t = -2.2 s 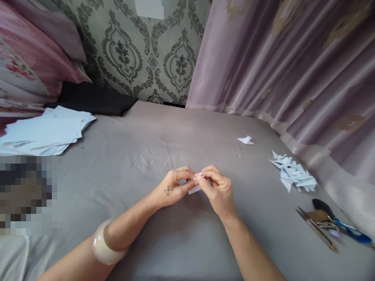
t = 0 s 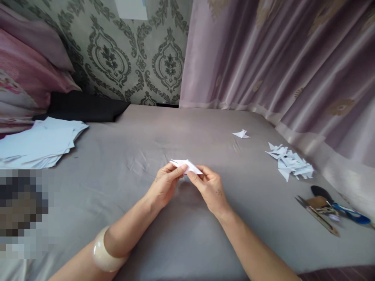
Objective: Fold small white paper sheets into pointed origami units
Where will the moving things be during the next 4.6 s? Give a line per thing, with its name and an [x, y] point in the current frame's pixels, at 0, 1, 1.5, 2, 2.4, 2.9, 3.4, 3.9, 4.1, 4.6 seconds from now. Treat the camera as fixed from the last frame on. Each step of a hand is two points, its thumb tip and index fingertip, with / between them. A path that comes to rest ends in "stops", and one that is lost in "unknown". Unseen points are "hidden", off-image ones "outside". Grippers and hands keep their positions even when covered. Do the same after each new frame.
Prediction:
folded white origami paper: [187, 166] [186, 172] [181, 174] [187, 168] [188, 163] [187, 169] stops
left hand: [187, 165]/[188, 167] [187, 165]/[187, 168] [185, 163]/[185, 169] [188, 168]/[185, 170] [186, 164]/[185, 167] [182, 174]/[186, 169] [184, 166]/[183, 170] [184, 164]/[184, 168] [184, 164]/[184, 168] [184, 161]/[180, 169]
right hand: [189, 172]/[188, 168] [187, 168]/[186, 172] [184, 169]/[183, 174] [188, 170]/[188, 169] [193, 163]/[190, 168] [196, 172]/[189, 169] [192, 169]/[190, 170] [196, 165]/[192, 169] [194, 167]/[191, 170] [192, 166]/[191, 171]

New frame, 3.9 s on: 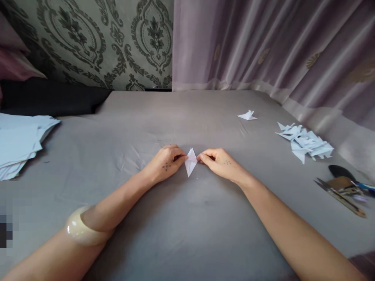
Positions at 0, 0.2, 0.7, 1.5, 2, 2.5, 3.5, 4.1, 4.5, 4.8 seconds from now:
folded white origami paper: [191, 162] [191, 163] [190, 162] [191, 162] [190, 162] [191, 163] [192, 161] [192, 159] [199, 151] [199, 167]
left hand: [187, 157]/[187, 162] [187, 156]/[187, 162] [187, 153]/[182, 163] [188, 156]/[185, 161] [187, 157]/[183, 161] [188, 158]/[189, 161] [190, 164]/[187, 167] [189, 165]/[189, 163] [196, 152]/[198, 152] [199, 163]/[197, 159]
right hand: [201, 157]/[197, 162] [200, 159]/[196, 163] [197, 159]/[196, 164] [197, 159]/[198, 164] [196, 159]/[197, 163] [197, 160]/[197, 160] [209, 168]/[198, 168] [207, 166]/[195, 161] [201, 159]/[197, 155] [202, 163]/[199, 168]

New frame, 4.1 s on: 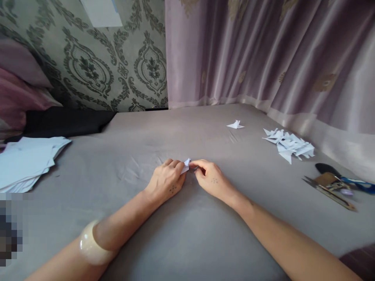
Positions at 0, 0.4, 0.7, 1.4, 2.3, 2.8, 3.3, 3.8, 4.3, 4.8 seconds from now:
folded white origami paper: [186, 165] [189, 156] [191, 171] [188, 172] [187, 166] stops
left hand: [183, 171]/[184, 169] [186, 157]/[189, 158] [190, 167]/[189, 164] [180, 171]/[187, 170] [181, 169]/[184, 174] [183, 167]/[181, 173] [184, 167]/[181, 172] [182, 167]/[184, 168] [181, 179]/[186, 178] [177, 177]/[182, 179]
right hand: [199, 170]/[188, 166] [190, 162]/[188, 160] [193, 167]/[192, 172] [197, 169]/[192, 171] [194, 170]/[192, 174] [192, 167]/[193, 173] [191, 170]/[195, 174] [191, 169]/[196, 171] [196, 175]/[185, 172] [201, 177]/[192, 176]

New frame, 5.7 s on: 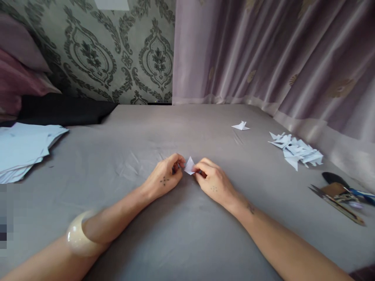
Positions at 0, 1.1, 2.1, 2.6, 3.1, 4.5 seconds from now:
folded white origami paper: [190, 166] [189, 168] [189, 169] [189, 170] [191, 172] [189, 174]
left hand: [178, 171]/[185, 166] [187, 171]/[189, 169] [183, 167]/[188, 163] [184, 168]/[186, 163] [193, 167]/[192, 163] [191, 168]/[191, 170]
right hand: [198, 173]/[192, 174] [193, 173]/[192, 171] [194, 173]/[190, 164] [195, 170]/[193, 167] [194, 166]/[195, 168] [197, 171]/[194, 170]

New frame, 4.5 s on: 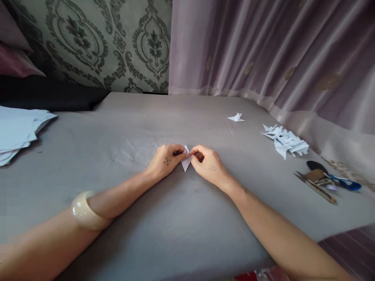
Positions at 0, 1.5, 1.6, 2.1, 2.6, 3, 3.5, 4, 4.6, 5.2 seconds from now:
folded white origami paper: [186, 160] [186, 159] [186, 159] [186, 159] [187, 159] [187, 159] [187, 157] [186, 157] [182, 154] [185, 150]
left hand: [188, 154]/[188, 157] [187, 153]/[191, 156] [188, 153]/[191, 156] [189, 153]/[190, 158] [188, 153]/[192, 157] [189, 153]/[192, 157] [187, 151]/[190, 155] [187, 151]/[190, 155] [181, 153]/[182, 150] [180, 150]/[179, 148]

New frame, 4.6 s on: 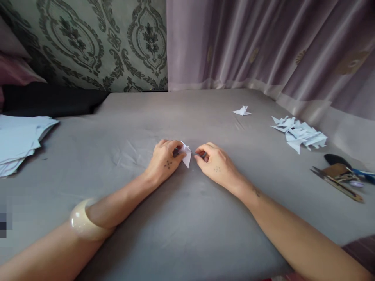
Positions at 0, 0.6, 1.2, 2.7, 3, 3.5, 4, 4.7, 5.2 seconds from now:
folded white origami paper: [186, 155] [188, 149] [185, 145] [184, 155] [184, 157] [185, 155] stops
left hand: [184, 153]/[185, 150] [182, 151]/[181, 148] [174, 150]/[178, 148] [184, 152]/[187, 153] [184, 151]/[188, 157] [186, 152]/[190, 154] stops
right hand: [197, 156]/[196, 156] [199, 154]/[195, 155] [191, 150]/[191, 152] [190, 154]/[188, 154] [185, 147]/[187, 155] [187, 148]/[188, 153] [186, 150]/[188, 154] [190, 153]/[193, 154] [192, 153]/[196, 155]

